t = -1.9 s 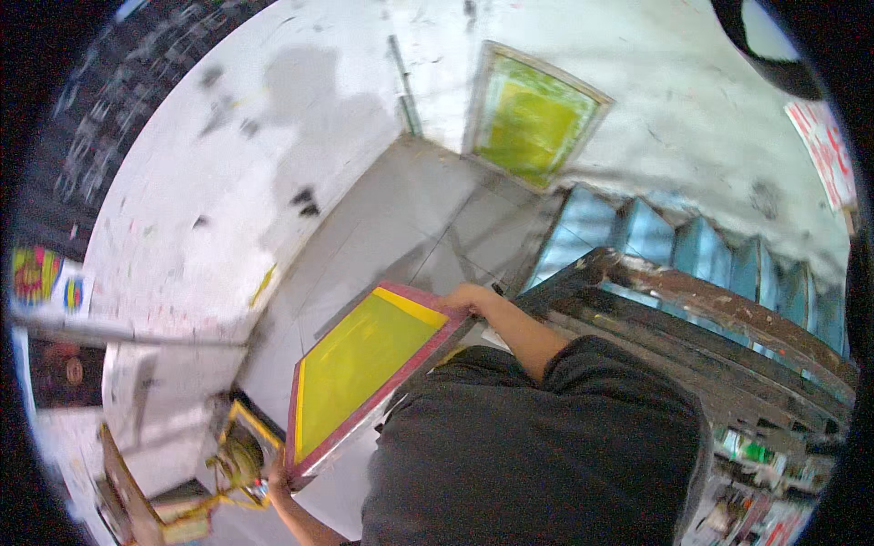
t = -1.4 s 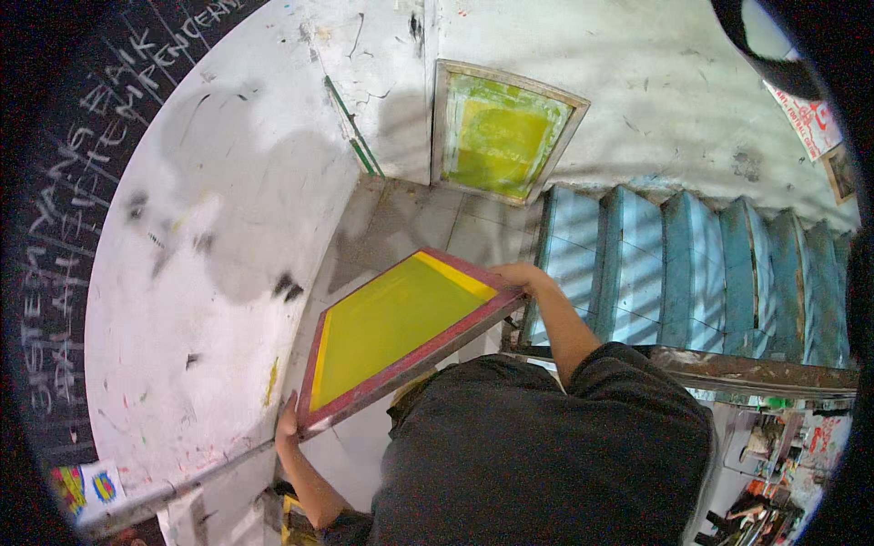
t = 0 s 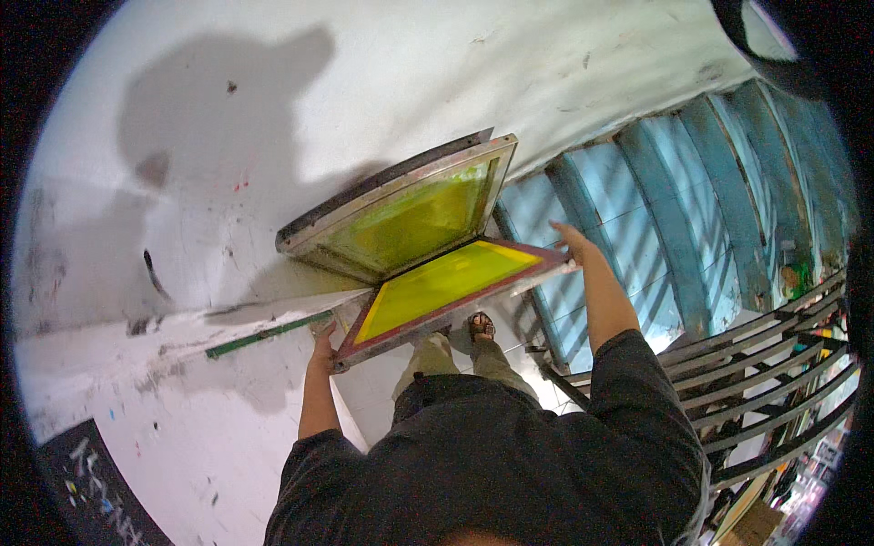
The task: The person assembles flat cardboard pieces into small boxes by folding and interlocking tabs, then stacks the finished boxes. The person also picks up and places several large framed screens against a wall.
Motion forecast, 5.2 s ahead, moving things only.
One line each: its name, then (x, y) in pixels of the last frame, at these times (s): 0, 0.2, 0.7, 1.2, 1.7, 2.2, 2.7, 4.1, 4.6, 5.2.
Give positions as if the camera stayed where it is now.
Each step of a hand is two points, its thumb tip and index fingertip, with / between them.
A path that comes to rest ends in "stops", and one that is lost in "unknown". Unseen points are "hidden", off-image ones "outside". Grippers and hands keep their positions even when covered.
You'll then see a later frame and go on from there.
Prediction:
red-framed yellow-green screen: (440, 287) (436, 266) (444, 249) (429, 232) (475, 234) stops
left hand: (332, 324)/(338, 330) (342, 295)/(323, 287) (422, 287)/(412, 246) (420, 265)/(412, 219) (468, 344)/(472, 336) (502, 383)/(507, 376) (563, 450)/(563, 445) (677, 360)/(669, 356) (754, 327)/(748, 324) (783, 307)/(779, 304)
right hand: (548, 226)/(555, 232) (581, 218)/(577, 233) (567, 392)/(565, 395) (510, 487)/(510, 487) (419, 504)/(414, 501) (454, 511)/(450, 506) (490, 545)/(480, 544) (743, 400)/(740, 397) (799, 405)/(799, 403) (802, 398)/(801, 403)

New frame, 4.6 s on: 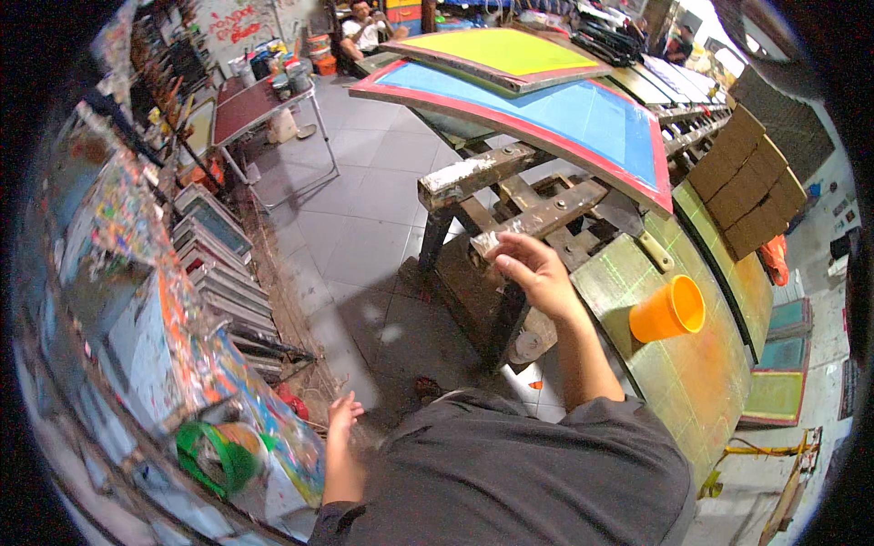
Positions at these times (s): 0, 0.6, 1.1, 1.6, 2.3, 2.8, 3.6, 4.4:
red-framed yellow-green screen: (494, 55) (494, 55) (494, 55) (494, 55) (498, 55) (501, 5) outside (530, 91)
left hand: (350, 392)/(352, 397) (309, 224)/(310, 233) (326, 119)/(327, 126) (397, 43)/(394, 49) (435, 52)/(429, 63) (440, 14)/(437, 22) outside outside
right hand: (500, 260)/(495, 237) (478, 196)/(493, 182) (501, 169)/(522, 166) (538, 94)/(554, 108) (557, 97)/(562, 122) (570, 56)/(571, 81) (480, 10)/(521, 59) outside

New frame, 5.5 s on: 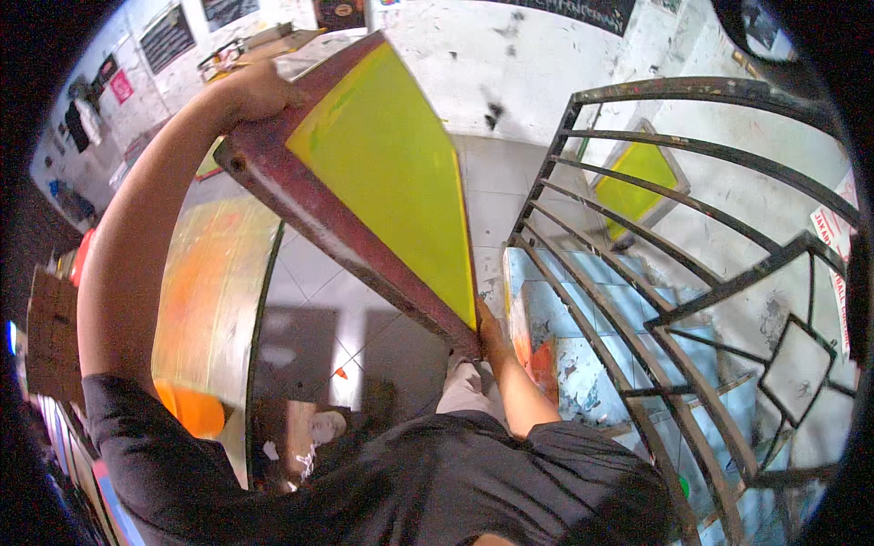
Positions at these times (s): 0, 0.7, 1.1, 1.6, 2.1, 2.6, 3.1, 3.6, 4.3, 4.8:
red-framed yellow-green screen: (389, 184) (418, 141) (436, 107) (478, 86) (487, 83) (519, 90) (541, 101) (532, 90) (505, 78) (505, 75)
left hand: (301, 106)/(290, 79) (317, 130)/(310, 135) (351, 124)/(350, 130) (407, 106)/(408, 113) (425, 92)/(427, 97) (490, 75)/(492, 77) (553, 108)/(544, 105) (527, 98)/(522, 101) (488, 78)/(489, 78) (485, 76)/(487, 71)
right hand: (483, 297)/(463, 301) (511, 181)/(507, 206) (518, 136)/(516, 156) (533, 98)/(534, 115) (539, 102)/(538, 114) (549, 148)/(545, 151) (535, 134)/(526, 137) (542, 130)/(529, 140) (541, 128)/(530, 130) (528, 134)/(519, 140)

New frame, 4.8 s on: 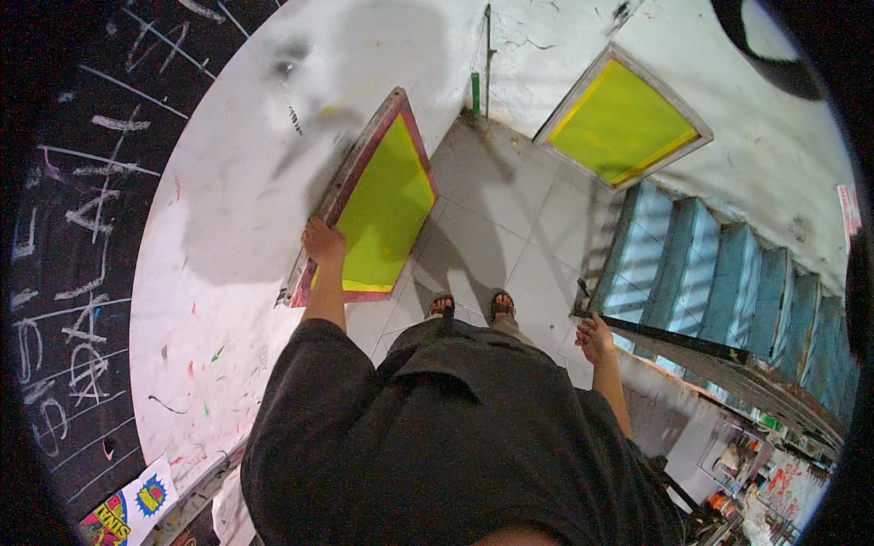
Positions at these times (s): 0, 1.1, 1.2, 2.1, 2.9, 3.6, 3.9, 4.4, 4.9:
left hand: (334, 236)/(316, 220) (314, 228)/(299, 221) (322, 234)/(312, 225) (576, 320)/(573, 319) (657, 372)/(655, 371) (722, 467)/(722, 466) (735, 509)/(736, 508) (721, 528)/(723, 519) (731, 520)/(731, 513)
right hand: (596, 312)/(583, 319) (583, 367)/(574, 372) (579, 375)/(571, 379) (526, 489)/(516, 485) (669, 497)/(666, 493) (717, 533)/(717, 535) outside outside outside

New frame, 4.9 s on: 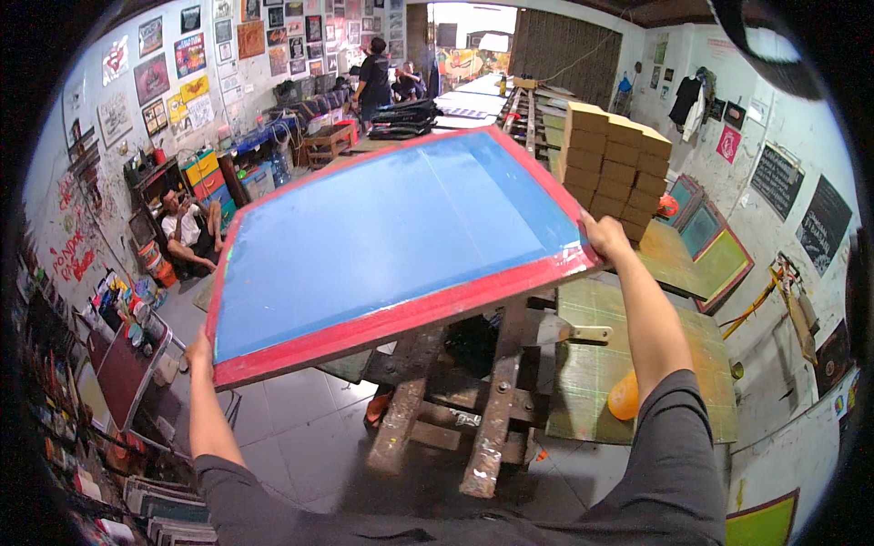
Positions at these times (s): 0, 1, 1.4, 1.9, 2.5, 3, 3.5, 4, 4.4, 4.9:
red-framed blue screen: (396, 246) (826, 353) hidden hidden (797, 478) (765, 476) (773, 463) (772, 466) (765, 461) (758, 459)
left hand: (201, 325)/(201, 342) (770, 93)/(722, 52) unknown
right hand: (581, 212)/(599, 232) (756, 531)/(743, 529) outside (694, 540)/(684, 530) outside (758, 544)/(759, 533) unknown

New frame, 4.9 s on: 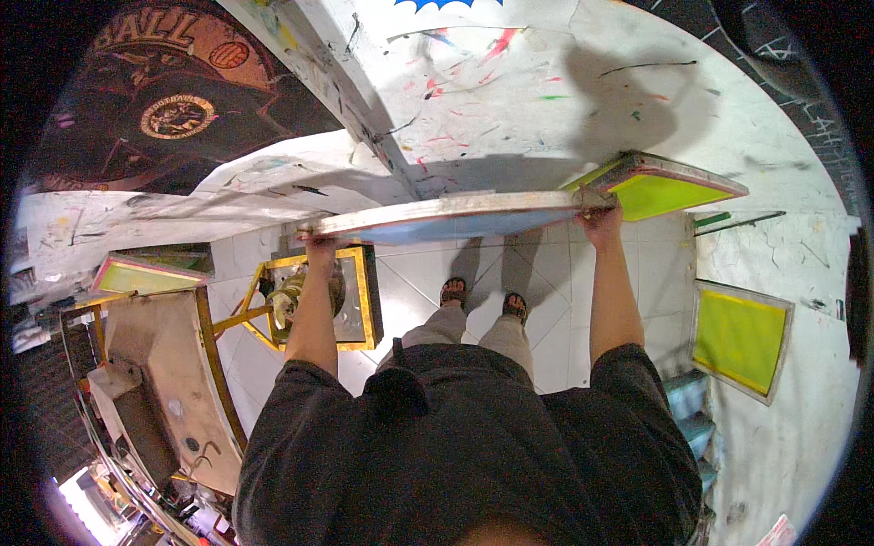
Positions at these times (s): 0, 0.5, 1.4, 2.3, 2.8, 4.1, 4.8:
red-framed blue screen: (457, 221) (460, 205) (455, 190) (455, 190) (455, 190) hidden hidden
left hand: (330, 233)/(331, 227) (341, 213)/(335, 204) (402, 326)/(398, 327) (364, 422)/(360, 423) (294, 459)/(297, 457) (165, 419)/(170, 421) (165, 427)/(169, 428)
right hand: (613, 191)/(594, 184) (614, 179)/(601, 176) (566, 353)/(564, 356) (515, 406)/(523, 400) (350, 379)/(358, 371) (184, 349)/(186, 341) (133, 354)/(134, 352)

